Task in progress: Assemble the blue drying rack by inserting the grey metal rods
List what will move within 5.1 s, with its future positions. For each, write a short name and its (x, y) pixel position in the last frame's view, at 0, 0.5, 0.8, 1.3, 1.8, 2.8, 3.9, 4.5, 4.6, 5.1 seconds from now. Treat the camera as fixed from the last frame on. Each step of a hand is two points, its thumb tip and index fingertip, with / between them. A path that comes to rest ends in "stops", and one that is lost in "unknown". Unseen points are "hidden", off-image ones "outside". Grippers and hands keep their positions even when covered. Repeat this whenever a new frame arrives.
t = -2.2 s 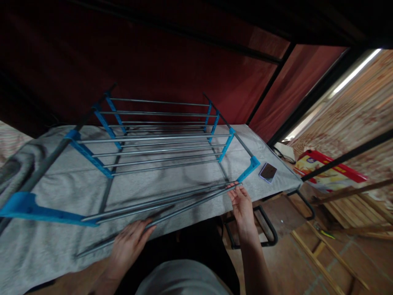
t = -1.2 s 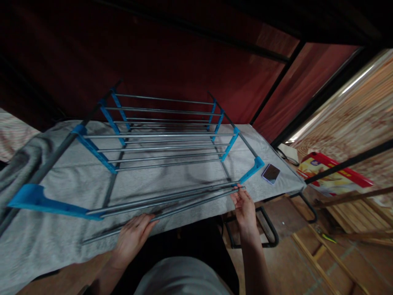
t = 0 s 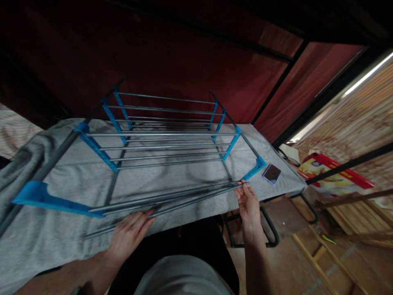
grey metal rod: (172, 209) (170, 207) (170, 207) (169, 208) (169, 210) (178, 210) (180, 211) (180, 211) (179, 211) (173, 211)
left hand: (150, 221)/(153, 215) (149, 220)/(152, 213) (149, 219)/(151, 213) (150, 220)/(153, 214) (151, 220)/(154, 214) (156, 219)/(160, 213) (155, 221)/(160, 217) (160, 222)/(160, 218) (160, 222)/(159, 219) (157, 219)/(157, 216)
right hand: (244, 185)/(245, 184) (245, 184)/(246, 190) (244, 185)/(246, 188) (243, 185)/(244, 183) (242, 189)/(244, 192) (232, 205)/(232, 201) (236, 199)/(236, 196) stops

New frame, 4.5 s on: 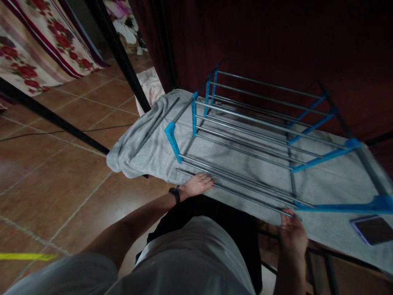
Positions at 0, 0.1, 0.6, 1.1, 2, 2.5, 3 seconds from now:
grey metal rod: (227, 190) (227, 189) (224, 186) (224, 185) (226, 185) (231, 187) (234, 186)
right hand: (293, 217)/(294, 215) (293, 216)/(294, 214) (295, 214)/(294, 213) (295, 214)/(296, 215) (299, 214)/(299, 214) (316, 214)/(316, 216) (332, 208)/(330, 210)

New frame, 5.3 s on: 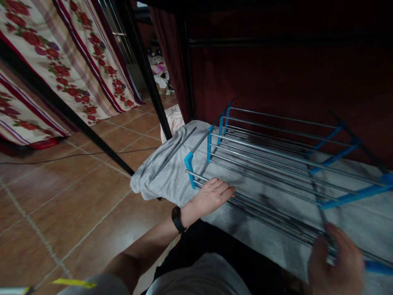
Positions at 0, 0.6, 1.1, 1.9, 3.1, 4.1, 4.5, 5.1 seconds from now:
left hand: (231, 195)/(234, 191) (198, 174)/(193, 164) (192, 161)/(196, 166) (196, 166)/(194, 169) (196, 177)/(197, 174) stops
right hand: (302, 235)/(312, 219) (267, 215)/(260, 201) (268, 215)/(260, 200) (271, 214)/(260, 199) (271, 215)/(258, 200) (270, 213)/(259, 200) (272, 214)/(258, 200) (265, 212)/(258, 200)

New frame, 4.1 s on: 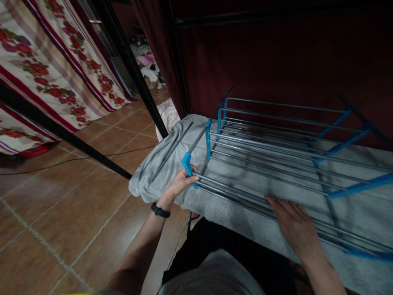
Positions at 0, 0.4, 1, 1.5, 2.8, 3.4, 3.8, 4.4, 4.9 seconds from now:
left hand: (200, 179)/(196, 174) (199, 179)/(195, 175) (199, 179)/(196, 175) (200, 179)/(197, 175) (183, 164)/(192, 164) (213, 136)/(209, 120) (212, 133)/(208, 120) (211, 130)/(208, 119) (211, 129)/(210, 119)
right hand: (279, 211)/(266, 198) (281, 212)/(266, 198) (273, 210)/(265, 197) (272, 210)/(271, 200) (279, 204)/(274, 193) (259, 147)/(257, 142) (257, 146)/(257, 146) (256, 145)/(260, 147) (254, 145)/(257, 148)

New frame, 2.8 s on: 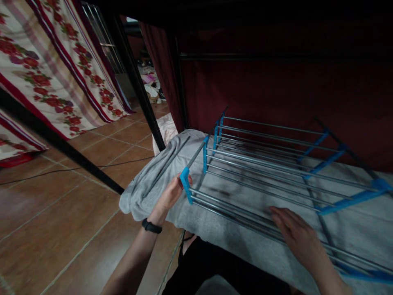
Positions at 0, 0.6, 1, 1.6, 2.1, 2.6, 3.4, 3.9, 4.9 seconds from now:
left hand: (181, 179)/(190, 178) (211, 152)/(206, 137) (209, 149)/(206, 137) (209, 146)/(206, 136) (209, 145)/(207, 136) unknown
right hand: (275, 221)/(269, 209) (253, 163)/(251, 158) (251, 162)/(252, 162) (250, 161)/(254, 162) (248, 161)/(251, 163) (249, 158)/(250, 159) (279, 164)/(277, 163) outside/(379, 175) (376, 180)/(377, 187)

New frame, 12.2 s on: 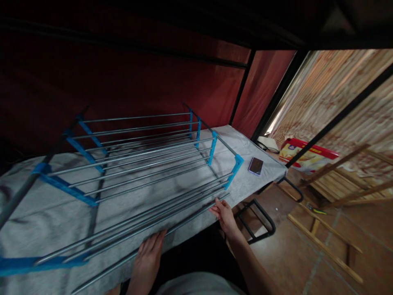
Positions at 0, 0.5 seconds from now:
right hand: (217, 199)/(219, 205) (227, 195)/(227, 196)

